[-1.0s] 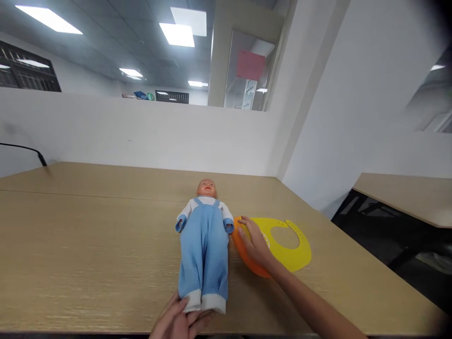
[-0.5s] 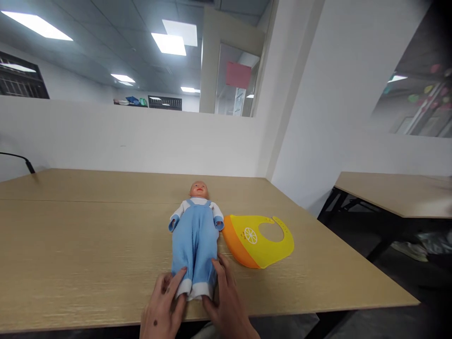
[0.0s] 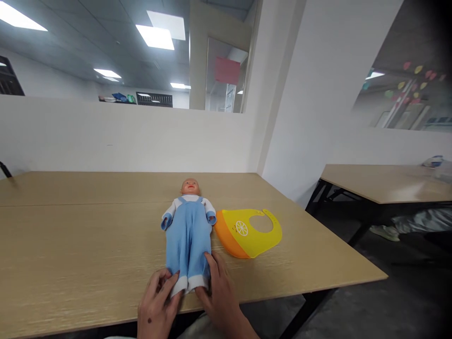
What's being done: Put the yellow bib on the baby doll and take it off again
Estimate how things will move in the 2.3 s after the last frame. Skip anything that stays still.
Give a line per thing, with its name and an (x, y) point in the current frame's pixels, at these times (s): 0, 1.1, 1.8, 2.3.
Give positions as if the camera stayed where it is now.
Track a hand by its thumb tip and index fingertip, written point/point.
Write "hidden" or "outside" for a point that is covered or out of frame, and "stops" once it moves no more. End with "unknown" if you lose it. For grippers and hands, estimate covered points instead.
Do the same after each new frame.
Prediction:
left hand: (177, 285)/(179, 275) (187, 287)/(189, 273) (186, 283)/(190, 269) (187, 281)/(186, 268)

